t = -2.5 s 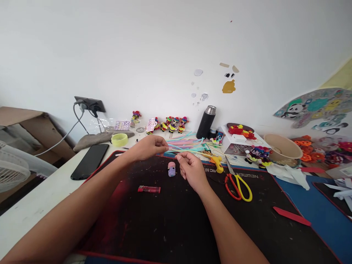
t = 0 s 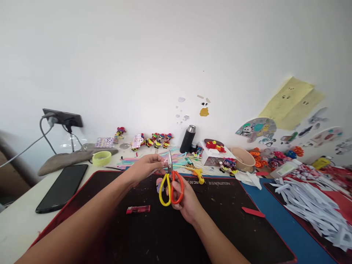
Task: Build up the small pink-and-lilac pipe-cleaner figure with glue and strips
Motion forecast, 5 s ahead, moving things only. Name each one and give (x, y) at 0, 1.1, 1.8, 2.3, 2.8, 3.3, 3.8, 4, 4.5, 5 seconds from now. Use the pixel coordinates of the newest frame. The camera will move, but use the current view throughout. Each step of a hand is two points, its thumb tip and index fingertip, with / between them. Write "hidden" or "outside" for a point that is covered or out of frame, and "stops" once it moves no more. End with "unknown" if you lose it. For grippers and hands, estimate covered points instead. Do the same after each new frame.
red-and-yellow scissors: (171, 182) (177, 179) (173, 185) (174, 184) (174, 184) (173, 185) (173, 184) (173, 184) (174, 182) (171, 188)
left hand: (170, 164)/(166, 166) (159, 157)/(155, 159) (160, 161)/(157, 164) (160, 162)/(156, 164) (161, 162)/(157, 165) (161, 164)/(156, 167) (164, 162)/(159, 166) (165, 161)/(159, 166) (167, 160)/(162, 164) (161, 168)/(156, 172)
right hand: (173, 179)/(169, 178) (170, 171)/(162, 176) (163, 178)/(157, 180) (162, 178)/(157, 181) (161, 179)/(157, 181) (161, 178)/(156, 183) (162, 179)/(156, 182) (161, 179)/(157, 181) (162, 178)/(158, 180) (157, 183)/(156, 187)

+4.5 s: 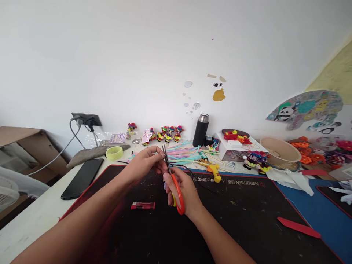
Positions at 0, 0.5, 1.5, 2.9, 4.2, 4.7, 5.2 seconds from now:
red-and-yellow scissors: (172, 181) (169, 187) (165, 205) (181, 178) (243, 200) stops
long pale pink pipe cleaner: hidden hidden hidden (116, 161) (114, 167) (120, 169) (122, 170)
left hand: (168, 154)/(163, 159) (162, 163)/(158, 168) (158, 175)/(156, 178) (139, 187)/(137, 192) (164, 174)/(162, 173) stops
right hand: (162, 174)/(161, 176) (157, 180)/(158, 184) (153, 197)/(153, 199) (176, 176)/(180, 173) (178, 174)/(178, 180) (170, 171)/(169, 175) (169, 174)/(167, 175)

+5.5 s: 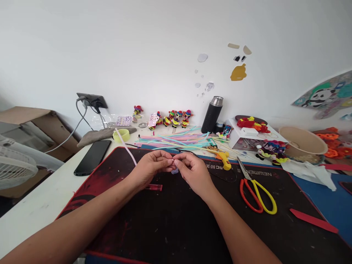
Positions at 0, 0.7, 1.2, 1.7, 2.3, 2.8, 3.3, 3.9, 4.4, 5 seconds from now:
tiny pink pipe-cleaner piece: (174, 161) (187, 151) (187, 151) (188, 151) (188, 152) (187, 152) (186, 150) (180, 147) (175, 145) (179, 149)
left hand: (175, 160)/(171, 159) (191, 152)/(186, 150) (189, 154)/(186, 153) (190, 152)/(186, 153) (191, 153)/(187, 153) (190, 151)/(185, 151) (186, 150)/(186, 150) (180, 146)/(181, 146) (179, 144)/(177, 143) (184, 148)/(178, 148)
right hand: (175, 160)/(173, 160) (187, 151)/(189, 154) (188, 151)/(189, 155) (188, 151)/(188, 155) (188, 151)/(189, 156) (188, 151)/(188, 155) (187, 151)/(186, 153) (188, 151)/(181, 151) stops

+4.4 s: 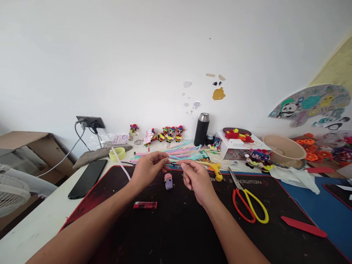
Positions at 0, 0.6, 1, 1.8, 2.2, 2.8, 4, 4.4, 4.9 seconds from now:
tiny pink pipe-cleaner piece: (168, 160) (171, 164) (172, 164) (174, 164) (175, 164) (175, 165) stops
left hand: (170, 159)/(169, 158) (174, 163)/(170, 163) (176, 163)/(172, 163) (178, 162)/(174, 167) (179, 162)/(174, 170) (179, 163)/(175, 172) (178, 167)/(177, 171) (180, 168)/(178, 174) (181, 169)/(179, 174)

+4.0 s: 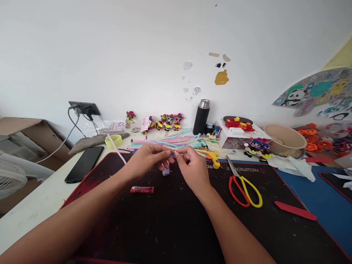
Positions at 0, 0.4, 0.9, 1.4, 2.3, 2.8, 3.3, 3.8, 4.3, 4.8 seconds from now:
left hand: (175, 153)/(174, 158) (176, 154)/(175, 160) (178, 155)/(175, 161) (177, 154)/(176, 158) (177, 152)/(174, 159) (176, 152)/(169, 159) (173, 151)/(165, 156) (173, 151)/(166, 157) (173, 153)/(167, 160) (175, 151)/(169, 159)

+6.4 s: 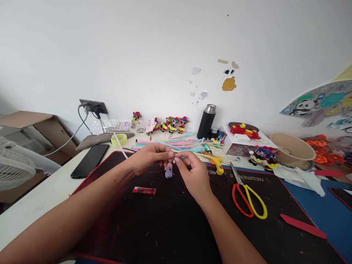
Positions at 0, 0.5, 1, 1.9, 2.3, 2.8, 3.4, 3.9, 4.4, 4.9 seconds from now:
long pale pink pipe cleaner: (123, 152) (126, 154) (129, 158) (125, 153) stops
tiny pink pipe-cleaner piece: (174, 157) (170, 204) (171, 186) (174, 157) (176, 156) stops
left hand: (177, 155)/(172, 162) (176, 186)/(174, 185) (166, 203)/(169, 204) (174, 158)/(171, 159) (172, 155)/(172, 156) (174, 157)/(176, 157) stops
right hand: (176, 158)/(175, 159) (183, 153)/(182, 155) (182, 153)/(181, 155) (179, 154)/(178, 158) (177, 155)/(176, 158) (176, 156)/(176, 159) (176, 155)/(175, 159) (176, 156)/(178, 162) (175, 157)/(179, 163) (177, 155)/(177, 161)

